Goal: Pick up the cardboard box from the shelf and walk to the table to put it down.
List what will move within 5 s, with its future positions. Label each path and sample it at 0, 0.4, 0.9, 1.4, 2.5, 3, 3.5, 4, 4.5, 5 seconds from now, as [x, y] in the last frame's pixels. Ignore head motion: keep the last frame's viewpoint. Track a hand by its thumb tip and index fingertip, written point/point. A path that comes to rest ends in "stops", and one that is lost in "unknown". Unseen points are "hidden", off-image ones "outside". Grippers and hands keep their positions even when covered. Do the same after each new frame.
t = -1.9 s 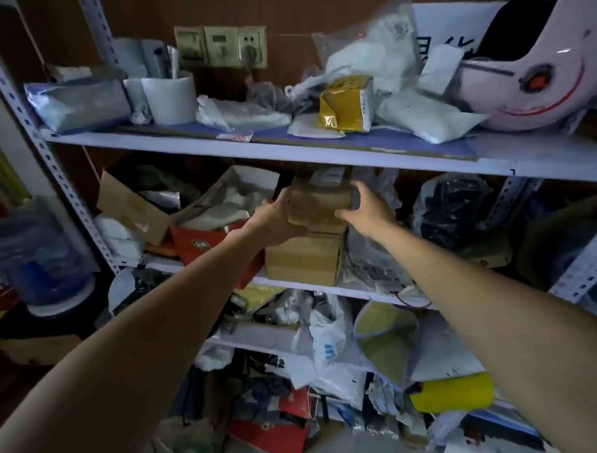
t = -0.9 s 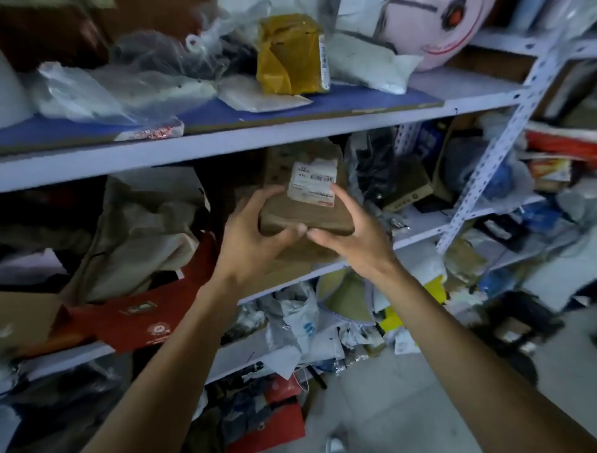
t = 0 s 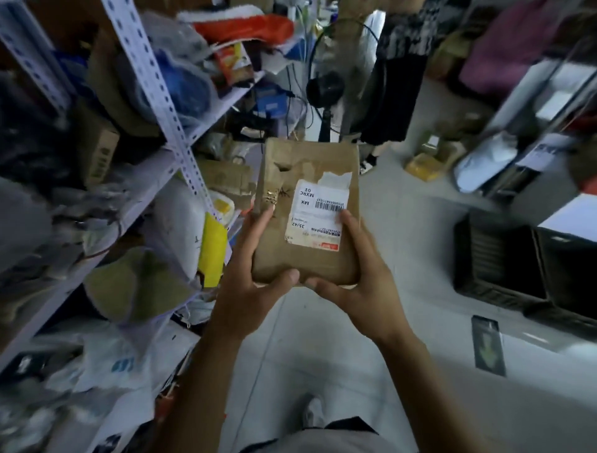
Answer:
taped cardboard box with shipping label: [308, 212] [387, 188] [473, 126] outside outside outside outside outside outside outside
left hand: [294, 271]/[275, 207] [366, 235]/[358, 182] [440, 164]/[449, 121] outside outside outside outside outside outside outside
right hand: [309, 279]/[342, 209] [383, 240]/[417, 193] [457, 160]/[504, 135] outside outside outside outside outside outside outside

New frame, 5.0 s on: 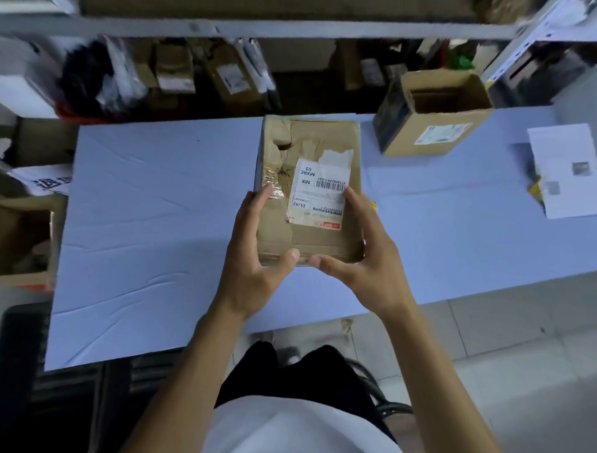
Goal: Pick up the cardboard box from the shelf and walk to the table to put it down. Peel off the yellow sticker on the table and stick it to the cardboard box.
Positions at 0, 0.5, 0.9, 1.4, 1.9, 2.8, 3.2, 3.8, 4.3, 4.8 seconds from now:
taped cardboard box with shipping label: [310, 190] [346, 142] [359, 204] [335, 265] [334, 272] [329, 269] [307, 254] [300, 245] stops
left hand: [293, 250]/[273, 187] [348, 194]/[319, 143] [371, 248]/[335, 214] [342, 299]/[313, 269] [327, 295]/[337, 275] [349, 303]/[324, 278] [279, 284]/[266, 264] [277, 273]/[258, 262] [306, 294]/[286, 277] [364, 249]/[352, 226]
right hand: [310, 256]/[345, 188] [363, 197]/[374, 139] [389, 240]/[378, 188] [348, 292]/[348, 247] [347, 299]/[346, 250] [353, 277]/[347, 244] [335, 264]/[337, 237] [324, 257]/[334, 227] [338, 265]/[340, 234] [385, 248]/[393, 219]

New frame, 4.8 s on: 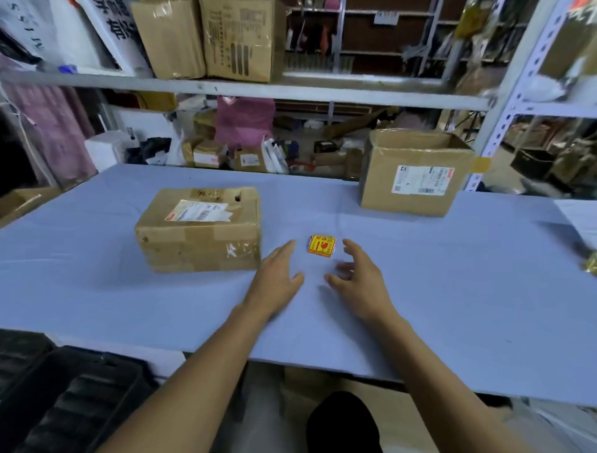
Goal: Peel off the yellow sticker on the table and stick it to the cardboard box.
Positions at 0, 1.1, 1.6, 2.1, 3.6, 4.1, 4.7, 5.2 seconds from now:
yellow fragile sticker: hidden [329, 247] [333, 246] [323, 251] [292, 287] [300, 279] stops
left hand: [300, 274]/[290, 243] [320, 253]/[316, 248] [319, 250]/[313, 251] [319, 252]/[314, 246] [302, 279]/[288, 270] [302, 286]/[304, 285] stops
right hand: [329, 276]/[343, 240] [332, 247]/[336, 243] [338, 244]/[346, 242] [326, 253]/[332, 266] [314, 288]/[305, 294] stops

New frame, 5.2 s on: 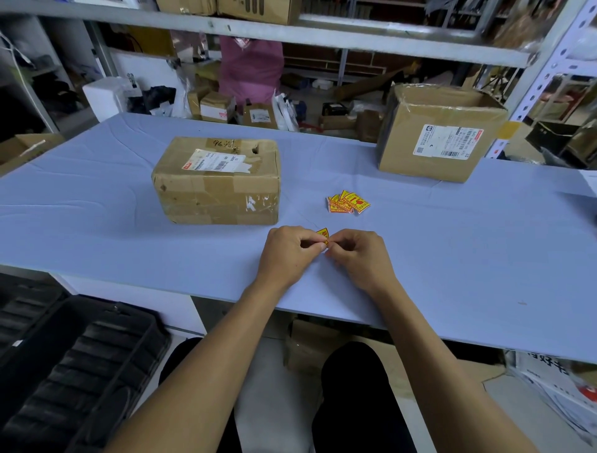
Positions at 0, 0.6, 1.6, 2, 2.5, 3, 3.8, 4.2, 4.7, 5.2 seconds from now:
white sticker backing paper: hidden hidden hidden hidden hidden hidden [335, 242] [349, 241] [335, 244] hidden
left hand: [321, 242]/[323, 238] [322, 241]/[324, 237] [321, 244]/[324, 239] [319, 241]/[326, 240] [321, 241]/[324, 242] [320, 238]/[320, 243] [309, 232]/[311, 236] [305, 226]/[306, 232] [320, 235]/[318, 240] [325, 238]/[322, 244]
right hand: [331, 246]/[324, 249] [331, 244]/[323, 247] [332, 246]/[323, 250] [333, 246]/[324, 249] [334, 244]/[324, 247] [331, 241]/[325, 247] [354, 240]/[352, 252] [371, 241]/[370, 252] [342, 247]/[342, 248] [325, 247]/[326, 245]

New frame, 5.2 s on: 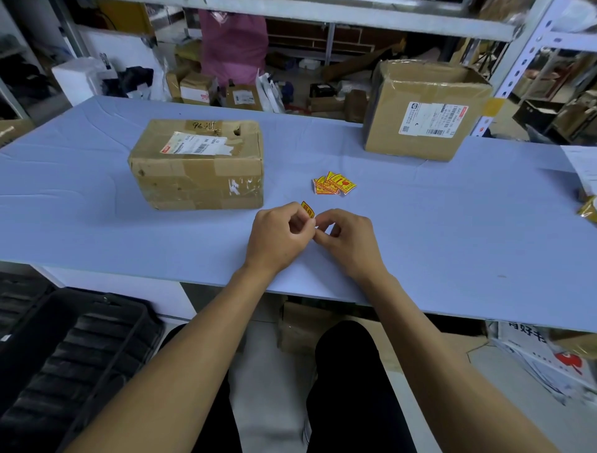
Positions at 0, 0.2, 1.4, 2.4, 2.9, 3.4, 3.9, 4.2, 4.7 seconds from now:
yellow fragile sticker: [308, 210] [312, 218] [289, 206] [245, 188] stops
left hand: [310, 220]/[308, 225] [314, 220]/[309, 226] [273, 202]/[273, 205] [232, 181]/[231, 191] [231, 180]/[230, 192] [231, 180]/[228, 195] [233, 179]/[212, 191] [243, 180]/[201, 146] [235, 174]/[209, 154]
right hand: [311, 229]/[311, 227] [317, 225]/[315, 229] [304, 206]/[302, 213] [257, 182]/[259, 192] [254, 183]/[259, 194] [255, 181]/[267, 199] [247, 178]/[263, 179] [251, 177]/[264, 181] [253, 182]/[255, 150]

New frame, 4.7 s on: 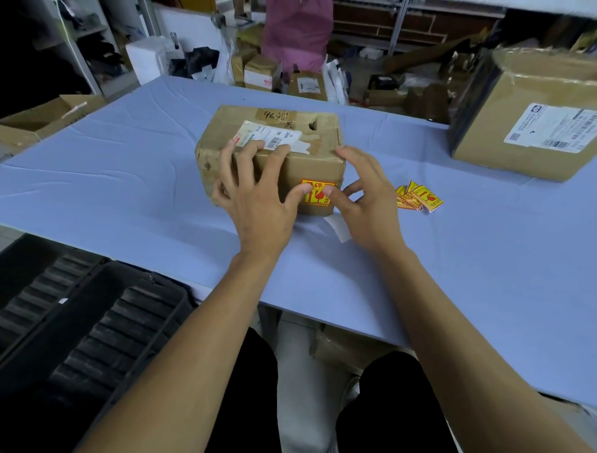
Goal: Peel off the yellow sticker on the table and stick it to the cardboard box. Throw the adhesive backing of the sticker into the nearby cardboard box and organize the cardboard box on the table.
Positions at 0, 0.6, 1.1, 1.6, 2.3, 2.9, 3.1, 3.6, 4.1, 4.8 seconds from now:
white sticker backing paper: [339, 227] [339, 227] [339, 227] [339, 227] [351, 238] [362, 262] [357, 258] [362, 263] [356, 266] [364, 267]
left hand: [310, 177]/[283, 150] [311, 193]/[279, 151] [309, 196]/[277, 151] [304, 190]/[278, 151] [312, 233]/[319, 205] [350, 249]/[344, 246] [347, 237]/[337, 251] [353, 243]/[348, 235] [344, 237]/[336, 243] [351, 255]/[351, 252]
right hand: [328, 188]/[336, 151] [317, 198]/[337, 151] [320, 195]/[338, 148] [322, 196]/[337, 151] [341, 238]/[361, 225] [353, 243]/[350, 242] [343, 259]/[345, 239] [354, 245]/[351, 253] [344, 257]/[350, 249] [352, 243]/[358, 251]

